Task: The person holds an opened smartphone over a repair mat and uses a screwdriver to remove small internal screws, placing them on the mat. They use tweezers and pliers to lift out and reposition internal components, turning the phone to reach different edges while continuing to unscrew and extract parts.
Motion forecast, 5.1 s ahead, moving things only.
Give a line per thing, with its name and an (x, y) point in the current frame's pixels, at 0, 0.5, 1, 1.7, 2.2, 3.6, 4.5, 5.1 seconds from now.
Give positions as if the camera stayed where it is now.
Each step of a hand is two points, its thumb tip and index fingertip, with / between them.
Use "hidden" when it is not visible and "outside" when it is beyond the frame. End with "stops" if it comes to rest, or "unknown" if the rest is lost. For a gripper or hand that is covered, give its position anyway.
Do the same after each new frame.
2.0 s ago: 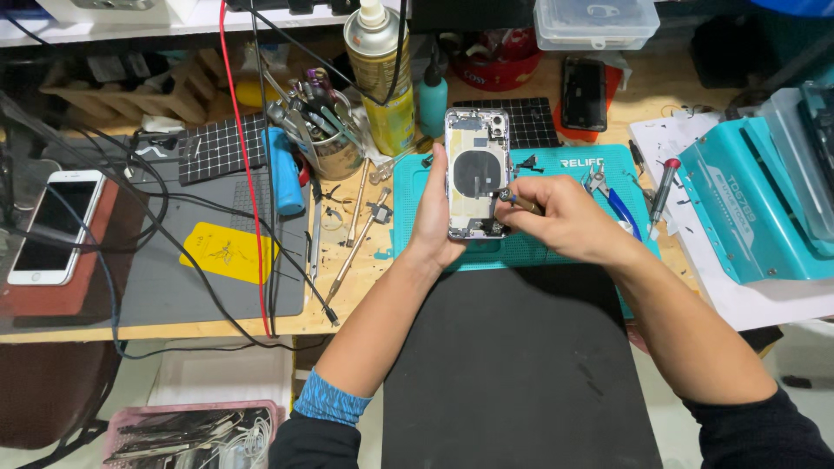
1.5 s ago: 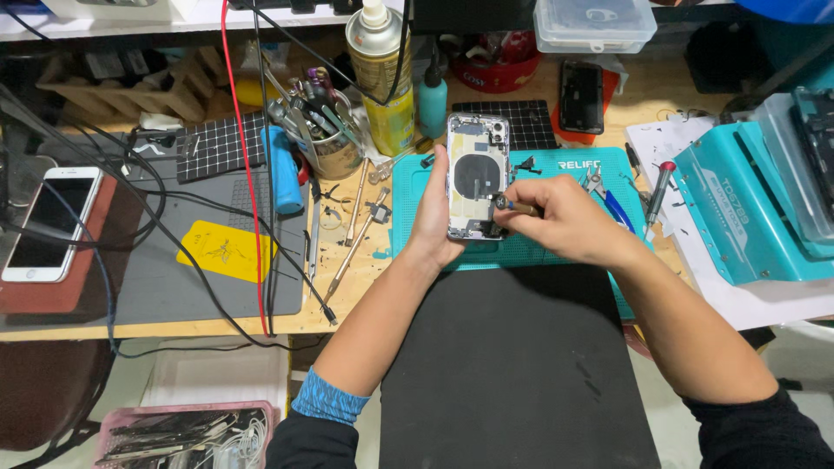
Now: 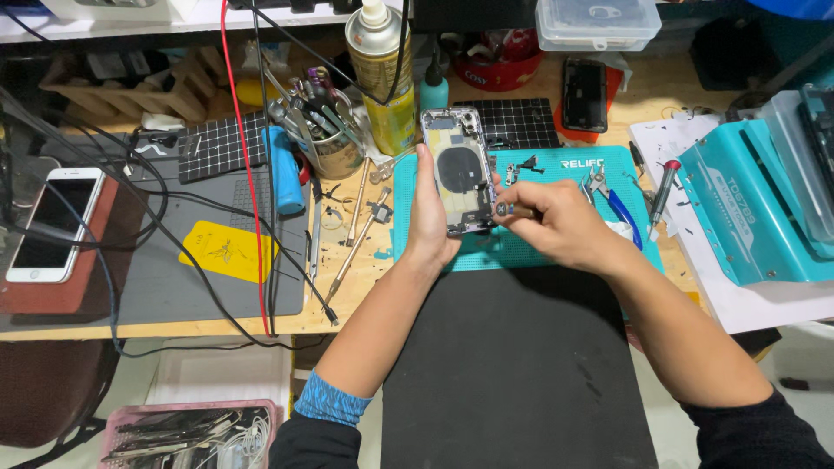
opened smartphone housing: (459, 171) (479, 156) (509, 141) (466, 171) (469, 175) (377, 151) (381, 148) (380, 145)
slim metal precision screwdriver: (515, 210) (539, 185) (577, 162) (549, 192) (562, 192) (501, 194) (458, 180) (459, 182)
small black and silver phone module: hidden hidden (540, 179) (507, 206) (520, 200) (481, 223) (447, 220) (447, 220)
left hand: (416, 147)/(479, 156) (435, 128)/(499, 135) (464, 117)/(528, 122) (420, 151)/(486, 150) (426, 155)/(492, 154) (336, 144)/(401, 138) (351, 155)/(408, 144) (335, 150)/(396, 140)
right hand: (509, 221)/(500, 211) (521, 193)/(533, 200) (552, 172)/(570, 188) (521, 197)/(521, 202) (539, 192)/(539, 200) (483, 209)/(497, 214) (431, 191)/(441, 190) (426, 201)/(440, 199)

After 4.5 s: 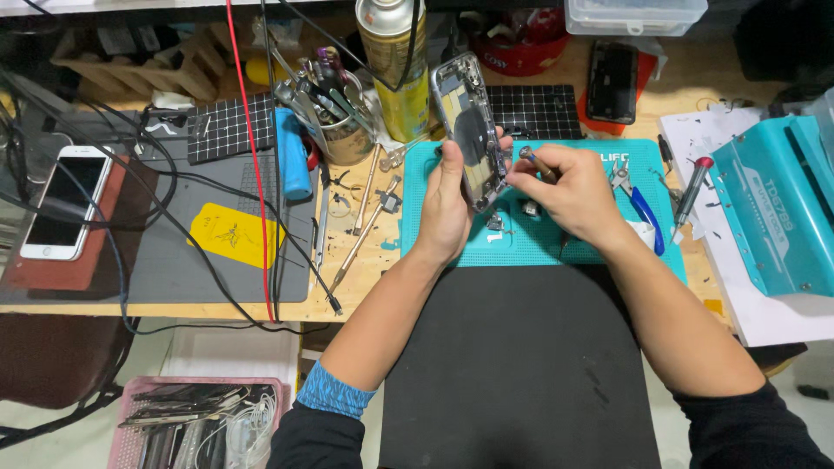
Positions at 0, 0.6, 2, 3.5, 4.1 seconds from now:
opened smartphone housing: (470, 133) (467, 130) (471, 149) (482, 154) (484, 149)
slim metal precision screwdriver: (542, 167) (548, 169) (531, 184) (538, 196) (537, 190)
left hand: (442, 139)/(495, 128) (423, 134)/(482, 124) (496, 155)/(489, 138) (504, 167)/(498, 154) (497, 156)/(491, 148)
right hand: (513, 178)/(521, 177) (512, 188)/(525, 186) (521, 172)/(511, 140) (527, 171)/(526, 158) (521, 165)/(529, 155)

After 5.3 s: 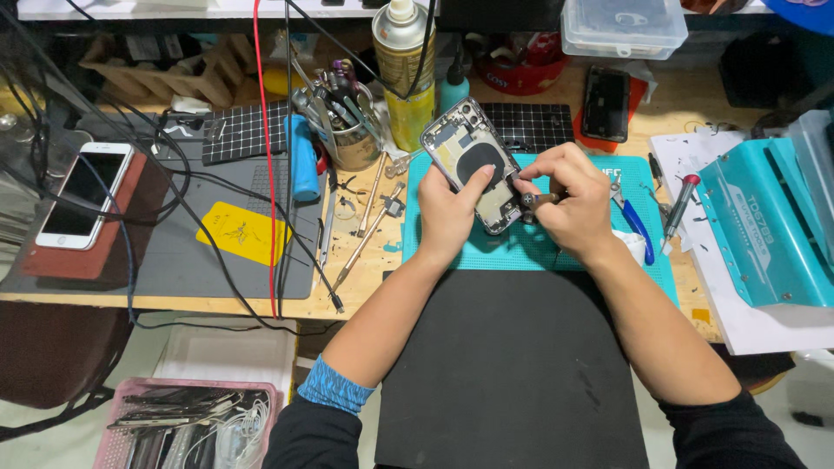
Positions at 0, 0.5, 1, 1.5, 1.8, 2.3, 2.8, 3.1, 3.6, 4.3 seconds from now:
opened smartphone housing: (478, 165) (475, 166) (478, 165) (480, 164) (485, 162) (487, 160) (482, 158) (492, 158) (497, 160) (484, 158)
slim metal precision screwdriver: (540, 199) (557, 182) (541, 189) (538, 194) (528, 206) (527, 206) (527, 204) (519, 204) (527, 197) (523, 208)
left hand: (488, 168)/(479, 159) (489, 175)/(480, 155) (493, 179)/(478, 156) (495, 179)/(480, 167) (498, 181)/(490, 169) (498, 180)/(493, 167) (496, 177)/(488, 165) (500, 178)/(493, 155) (512, 183)/(502, 152) (497, 178)/(479, 156)
right hand: (520, 183)/(527, 177) (527, 177)/(525, 158) (518, 186)/(515, 174) (517, 189)/(515, 169) (510, 191)/(510, 169) (510, 191)/(508, 178) (509, 183)/(510, 164) (509, 181)/(510, 166) (515, 177)/(518, 172) (511, 186)/(510, 174)

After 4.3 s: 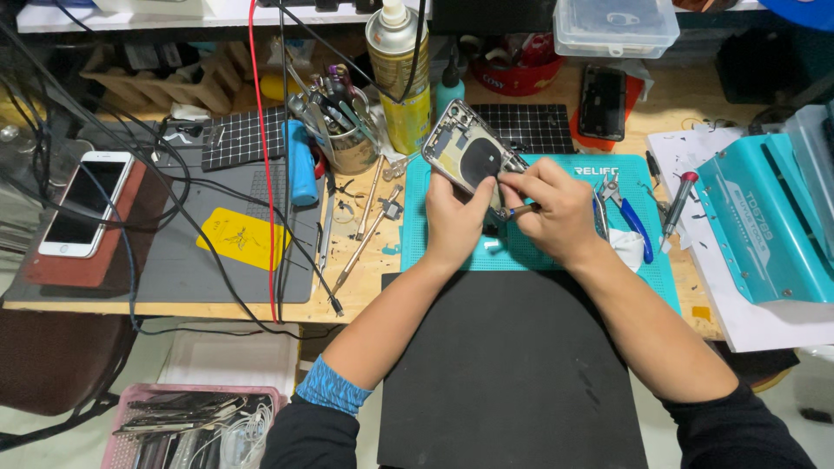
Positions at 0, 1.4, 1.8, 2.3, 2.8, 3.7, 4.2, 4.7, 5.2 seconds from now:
opened smartphone housing: (477, 158) (489, 159) (488, 168) (490, 172) (519, 204) (505, 206) (502, 209) (497, 217) (494, 220)
slim metal precision screwdriver: (519, 211) (521, 208) (522, 222) (535, 215) (560, 193) (538, 216) (530, 217) (550, 191) (539, 188)
left hand: (491, 179)/(472, 156) (500, 178)/(492, 169) (503, 182)/(492, 169) (506, 183)/(492, 168) (526, 214)/(529, 178) (502, 187)/(501, 175) (499, 188)/(495, 179) (491, 183)/(490, 178) (490, 187)/(488, 182)
right hand: (505, 188)/(504, 175) (510, 180)/(514, 174) (512, 197)/(511, 184) (534, 193)/(522, 174) (532, 176)/(537, 162) (516, 190)/(522, 184) (509, 194)/(516, 188) (515, 190)/(513, 183) (508, 195)/(505, 187)

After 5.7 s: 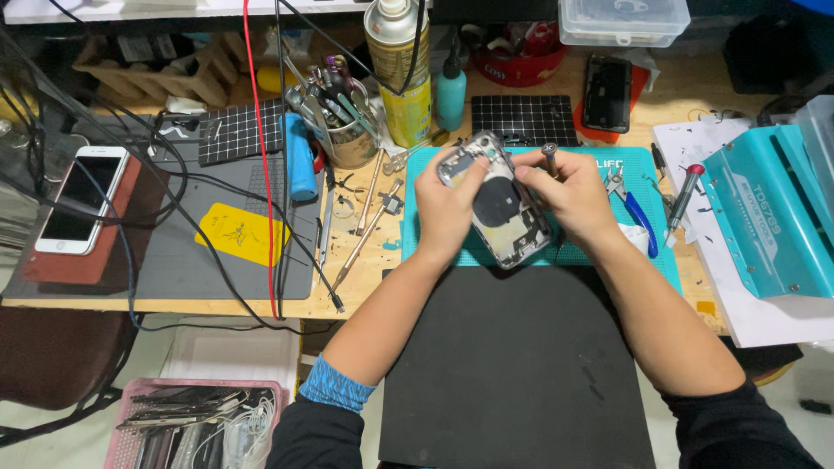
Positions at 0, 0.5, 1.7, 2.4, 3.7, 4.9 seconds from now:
opened smartphone housing: (495, 201) (473, 167) (402, 210) stops
slim metal precision screwdriver: (551, 163) (550, 154) (501, 195) (508, 201) (500, 202) (504, 208)
left hand: (486, 158)/(480, 151) (468, 152)/(471, 139) (412, 202)/(400, 170) (464, 218)/(474, 202) (466, 224)/(465, 207) (461, 234)/(464, 218)
right hand: (518, 172)/(509, 166) (517, 157)/(508, 159) (489, 218)/(498, 201) (495, 221)/(508, 208) (492, 221)/(495, 198) (496, 234)/(499, 207)

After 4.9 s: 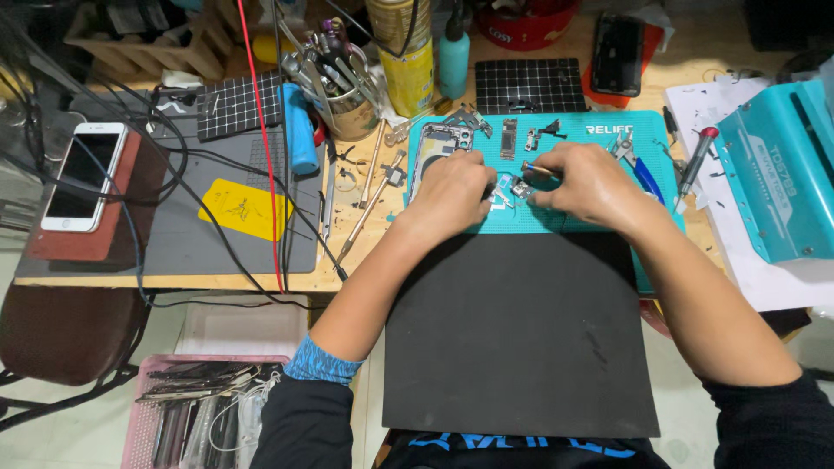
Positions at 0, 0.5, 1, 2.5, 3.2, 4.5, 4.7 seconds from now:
opened smartphone housing: (438, 156) (438, 156) (438, 156) (441, 164) (444, 168) (444, 156) (448, 130)
slim metal precision screwdriver: (540, 171) (528, 165) (534, 173) (540, 161) (589, 166) (559, 195) (559, 195)
small black and silver phone module: (521, 190) (517, 179) (494, 183) (494, 183) (494, 183) (494, 183) hidden
narrow phone logic board: (508, 138) (508, 138) (508, 138) (508, 138) (508, 138) (513, 127) (528, 91)
left hand: (490, 200)/(495, 182) (472, 180)/(476, 161) (447, 146)/(445, 127) (454, 206)/(451, 196) (521, 130)/(525, 113) (438, 133)/(424, 105) (445, 129)/(443, 95)
right hand: (531, 201)/(533, 170) (519, 191)/(529, 170) (528, 193)/(530, 177) (533, 164)/(539, 168) (567, 163)/(577, 168) (492, 143)/(532, 133) (520, 112)/(542, 105)

